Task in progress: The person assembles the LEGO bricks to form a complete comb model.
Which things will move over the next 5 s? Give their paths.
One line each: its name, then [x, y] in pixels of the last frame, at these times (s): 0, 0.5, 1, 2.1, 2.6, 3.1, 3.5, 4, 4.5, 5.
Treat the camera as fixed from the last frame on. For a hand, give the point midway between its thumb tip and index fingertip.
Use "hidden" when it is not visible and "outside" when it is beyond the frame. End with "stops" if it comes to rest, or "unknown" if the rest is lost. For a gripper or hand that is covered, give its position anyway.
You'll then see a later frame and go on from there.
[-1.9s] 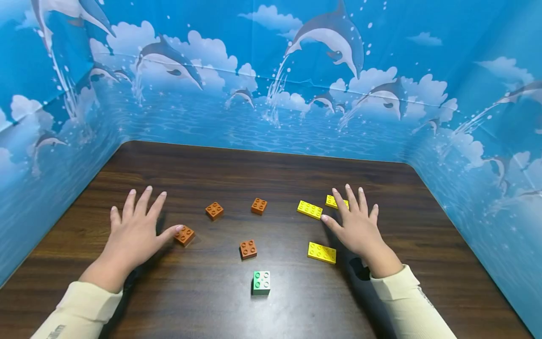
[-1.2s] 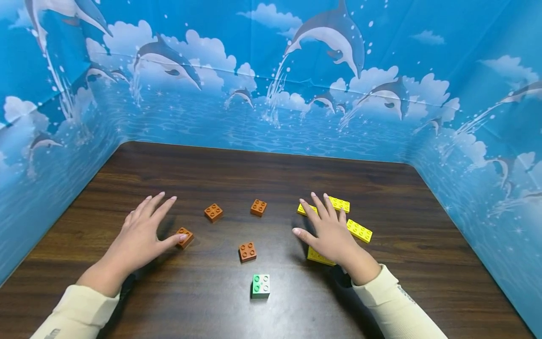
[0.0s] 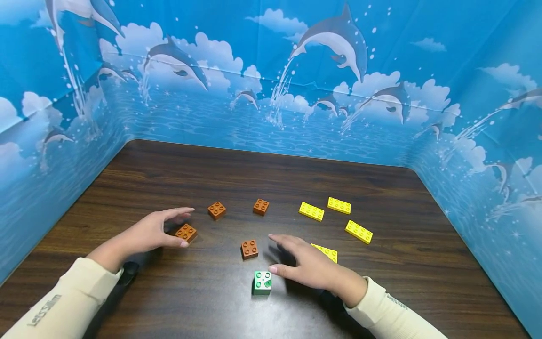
brown 2x2 brick: [186, 233] [186, 233] [186, 233] [188, 233] [198, 228] [210, 224] [224, 229] [240, 244] [252, 260] [259, 269]
left hand: [185, 225] [185, 230] [183, 232] [182, 234] [191, 230] [202, 225] [215, 231] [231, 245] [244, 262] [251, 272]
right hand: [263, 251] [260, 263] [259, 276] [259, 285] stops

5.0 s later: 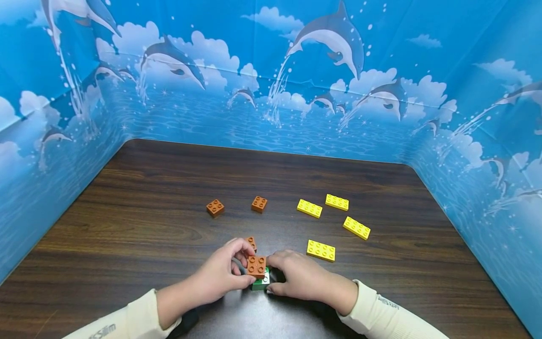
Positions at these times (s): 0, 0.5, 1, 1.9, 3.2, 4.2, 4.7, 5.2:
right hand: [260, 279] [259, 278] [259, 279] [258, 279] [258, 276] [274, 255] [300, 232] [308, 237]

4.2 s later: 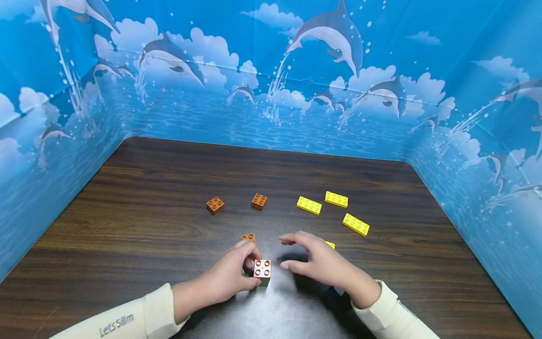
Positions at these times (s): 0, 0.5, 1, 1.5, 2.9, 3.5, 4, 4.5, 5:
yellow 2x4 plate: [329, 245] [329, 245] [329, 245] [329, 245] [313, 244] [297, 247] [287, 255] [279, 265] [274, 267]
right hand: [274, 251] [300, 229] [308, 234] [313, 243] [307, 247] [290, 251] [281, 259] [273, 266] [269, 269]

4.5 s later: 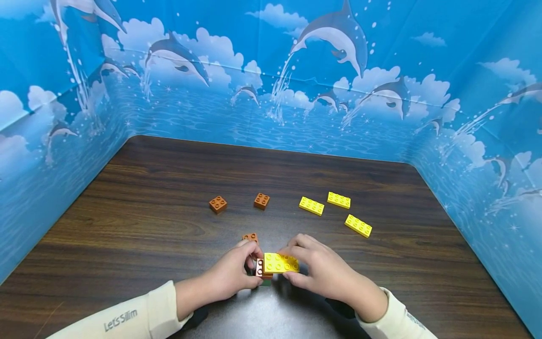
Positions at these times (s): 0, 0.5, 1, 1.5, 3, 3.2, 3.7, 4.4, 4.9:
left hand: [256, 273] [257, 273] [256, 272] [257, 272] [257, 269] [257, 269] [257, 268] [245, 234] [239, 232]

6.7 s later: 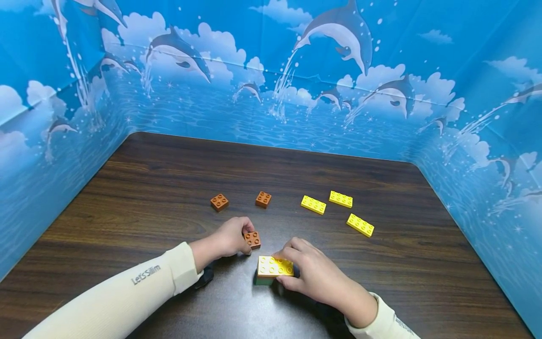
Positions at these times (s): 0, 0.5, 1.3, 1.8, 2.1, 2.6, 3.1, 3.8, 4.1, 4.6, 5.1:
brown 2x2 brick: [252, 240] [251, 234] [256, 230] [263, 239] [265, 247] [267, 257] [268, 261] stops
left hand: [245, 245] [244, 236] [249, 232] [254, 242] [258, 250] [259, 261] [260, 265] stops

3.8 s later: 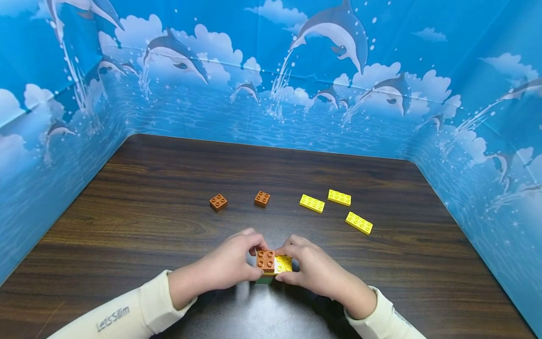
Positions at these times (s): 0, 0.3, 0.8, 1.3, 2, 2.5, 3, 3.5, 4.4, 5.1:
right hand: [269, 269] [268, 268] [268, 269] [265, 261] [265, 263] [265, 264] [264, 263] [280, 239] [334, 195] [349, 211]

